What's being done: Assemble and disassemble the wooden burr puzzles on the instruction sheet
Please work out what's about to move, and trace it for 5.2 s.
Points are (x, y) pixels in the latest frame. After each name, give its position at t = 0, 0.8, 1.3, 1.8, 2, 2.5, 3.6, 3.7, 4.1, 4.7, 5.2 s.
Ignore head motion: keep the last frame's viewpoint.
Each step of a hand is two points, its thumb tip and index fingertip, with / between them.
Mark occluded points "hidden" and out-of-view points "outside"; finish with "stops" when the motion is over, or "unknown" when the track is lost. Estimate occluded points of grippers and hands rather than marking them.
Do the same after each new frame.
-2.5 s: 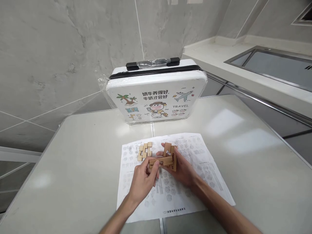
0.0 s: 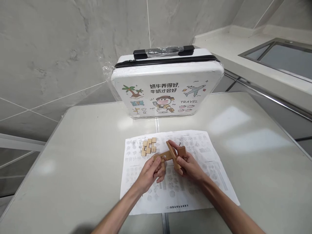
dark wooden notched slat marked 1: (170, 155) (167, 157) (165, 156) (163, 157) (163, 158) (164, 154) (165, 156) (166, 156) (168, 159) stops
dark wooden slotted slat marked 2: (174, 155) (166, 158) (169, 154) (169, 156) (168, 157) (166, 155) (164, 151) (164, 151) (165, 153) (165, 153) (170, 154)
dark wooden C-notched slat: (174, 149) (174, 149) (174, 149) (174, 149) (174, 149) (174, 149) (178, 148) (178, 150) (174, 152) (174, 154) (165, 154)
left hand: (161, 157)/(166, 162) (163, 156)/(163, 165) (163, 157)/(163, 166) (164, 157)/(166, 164) (164, 156)/(165, 164) (161, 155)/(165, 163) (163, 156)/(168, 160) (164, 156)/(169, 161) (168, 159)/(174, 159) (167, 160)/(174, 159) (165, 160)/(175, 157)
right hand: (175, 157)/(167, 142) (170, 159)/(172, 170) (172, 156)/(173, 163) (172, 156)/(174, 164) (172, 159)/(175, 165) (172, 152)/(171, 163) (181, 148)/(172, 149) (180, 151)/(170, 149) (178, 152)/(169, 152) (177, 151)/(171, 151) (175, 151)/(172, 153)

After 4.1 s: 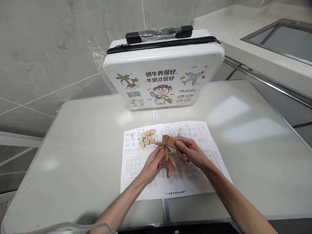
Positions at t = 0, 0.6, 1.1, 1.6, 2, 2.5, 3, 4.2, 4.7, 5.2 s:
dark wooden notched slat marked 1: (166, 149) (166, 150) (164, 149) (164, 150) (164, 149) (166, 151) (172, 140) (196, 122) stops
dark wooden slotted slat marked 2: (162, 144) (162, 144) (167, 145) (168, 147) (168, 147) (168, 151) (172, 139) (196, 122) stops
dark wooden C-notched slat: (171, 142) (171, 144) (163, 144) (162, 147) (160, 146) (160, 151) (170, 138) (195, 123) stops
pale wooden notched block: (143, 140) (143, 140) (143, 140) (143, 140) (143, 140) (143, 140) (143, 140) (143, 140) (143, 140) (158, 150)
pale wooden notched block: (147, 138) (147, 138) (147, 138) (147, 138) (147, 138) (147, 138) (147, 138) (147, 138) (147, 138) (162, 148)
pale wooden notched block: (152, 136) (152, 136) (152, 136) (152, 136) (152, 136) (152, 136) (152, 136) (152, 136) (152, 136) (167, 146)
left hand: (165, 149)/(171, 149) (164, 150)/(172, 149) (163, 150)/(172, 147) (163, 151)/(169, 160) (164, 151)/(168, 160) (168, 160)/(171, 169) (163, 156)/(171, 162) (162, 151)/(160, 153) (156, 148)/(153, 129) (173, 157)/(170, 138)
right hand: (175, 142)/(166, 143) (174, 141)/(169, 142) (173, 141)/(169, 144) (174, 144)/(170, 148) (171, 144)/(168, 149) (171, 148)/(170, 156) (177, 141)/(180, 152) (190, 125)/(185, 128) (176, 134)/(175, 138) (174, 137)/(172, 140)

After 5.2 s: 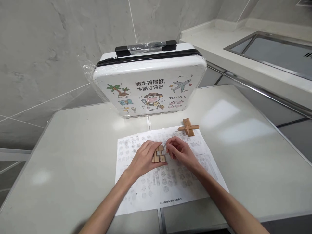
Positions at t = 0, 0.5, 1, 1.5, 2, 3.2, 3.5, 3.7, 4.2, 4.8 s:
pale wooden notched block: (153, 158) (150, 155) (151, 155) (148, 154) (155, 154) (157, 163) (144, 151) (137, 146) (142, 150) (148, 156)
pale wooden notched block: (162, 153) (163, 154) (163, 145) (163, 142) (164, 140) (155, 158) (142, 148) (134, 144) (141, 146) (147, 152)
left hand: (168, 165)/(165, 145) (156, 166)/(152, 147) (156, 165)/(151, 145) (152, 163)/(151, 146) (161, 163)/(156, 144) (161, 174)/(157, 151) (150, 159)/(142, 143) (143, 151)/(135, 140) (148, 157)/(140, 141) (153, 166)/(148, 146)
right hand: (167, 144)/(167, 147) (161, 165)/(164, 157) (164, 155)/(165, 149) (166, 149)/(165, 144) (171, 145)/(165, 139) (162, 156)/(161, 156) (160, 157)/(158, 151) (154, 165)/(151, 158) (153, 162)/(155, 159) (160, 168)/(152, 153)

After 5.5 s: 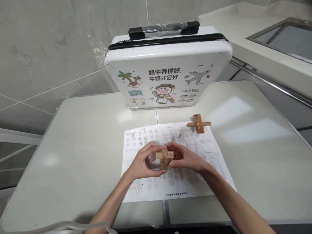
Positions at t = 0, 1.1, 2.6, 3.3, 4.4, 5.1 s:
pale wooden notched block: (164, 158) (167, 143) (180, 124) stops
pale wooden notched block: (165, 162) (168, 144) (182, 126) stops
pale wooden notched block: (164, 155) (165, 141) (179, 124) stops
left hand: (166, 172)/(167, 149) (163, 158)/(158, 136) (162, 150)/(162, 153) (159, 149)/(157, 157) (158, 148)/(154, 154) (158, 145)/(154, 151)
right hand: (168, 167)/(163, 152) (172, 143)/(171, 155) (164, 152)/(166, 155) stops

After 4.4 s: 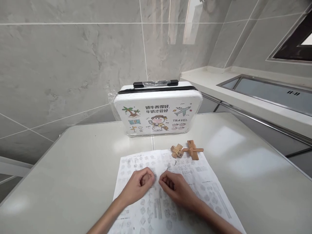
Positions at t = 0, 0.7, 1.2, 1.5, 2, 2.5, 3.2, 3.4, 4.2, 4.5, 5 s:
dark wooden notched slat marked 1: (193, 150) (193, 150) (193, 150) (193, 150) (193, 150) (193, 150) (191, 148) (191, 148) (167, 177) (159, 181) (158, 177)
dark wooden slotted slat marked 2: (193, 150) (193, 150) (193, 150) (193, 150) (193, 150) (193, 150) (192, 150) (192, 150) (170, 179) (161, 182) (160, 178)
dark wooden C-notched slat: (192, 150) (192, 150) (192, 150) (192, 150) (192, 150) (192, 150) (191, 148) (191, 149) (171, 176) (162, 178) (161, 176)
left hand: (156, 176)/(152, 184) (156, 172)/(152, 180) (157, 172)/(153, 179) (155, 169)/(150, 179) (154, 169)/(149, 178) (155, 170)/(152, 178) (156, 170)/(152, 178) (155, 171)/(152, 179) (168, 206)/(159, 163) (167, 203)/(161, 166) (169, 197)/(160, 163)
right hand: (161, 182)/(163, 187) (161, 182)/(163, 186) (161, 181)/(163, 186) (161, 181)/(163, 185) (161, 181)/(163, 185) (172, 163)/(175, 171) (191, 150)/(191, 155) (191, 150)/(191, 153) (167, 182)/(167, 191) (164, 185)/(162, 188) (168, 171)/(174, 183)

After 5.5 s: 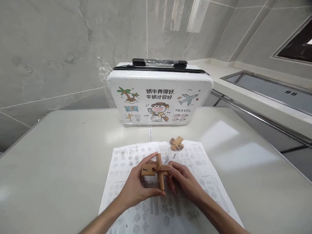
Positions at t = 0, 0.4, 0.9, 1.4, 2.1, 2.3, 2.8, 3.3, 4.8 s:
dark wooden notched slat marked 1: (155, 170) (157, 167) (160, 162) (164, 160) (160, 169) (158, 175) (157, 175) (158, 172) (150, 165)
dark wooden slotted slat marked 2: (160, 172) (160, 173) (164, 161) (165, 162) (161, 171) (158, 179) (162, 183) (170, 180) (167, 174)
dark wooden C-notched slat: (163, 168) (163, 165) (157, 170) (135, 152) (133, 151) (129, 157) stops
left hand: (166, 194)/(158, 154) (164, 190)/(158, 170) (155, 171)/(152, 171) (135, 153)/(132, 160) (137, 154)/(138, 156) (151, 165)/(153, 169) (151, 167)/(154, 171) (150, 166)/(154, 170) (148, 165)/(145, 170)
right hand: (166, 166)/(170, 178) (166, 168)/(170, 182) (168, 166)/(171, 178) (169, 165)/(174, 179) (166, 174)/(174, 187) (164, 181)/(173, 191) (168, 187)/(163, 172) (171, 174)/(167, 170) (165, 169)/(164, 161)

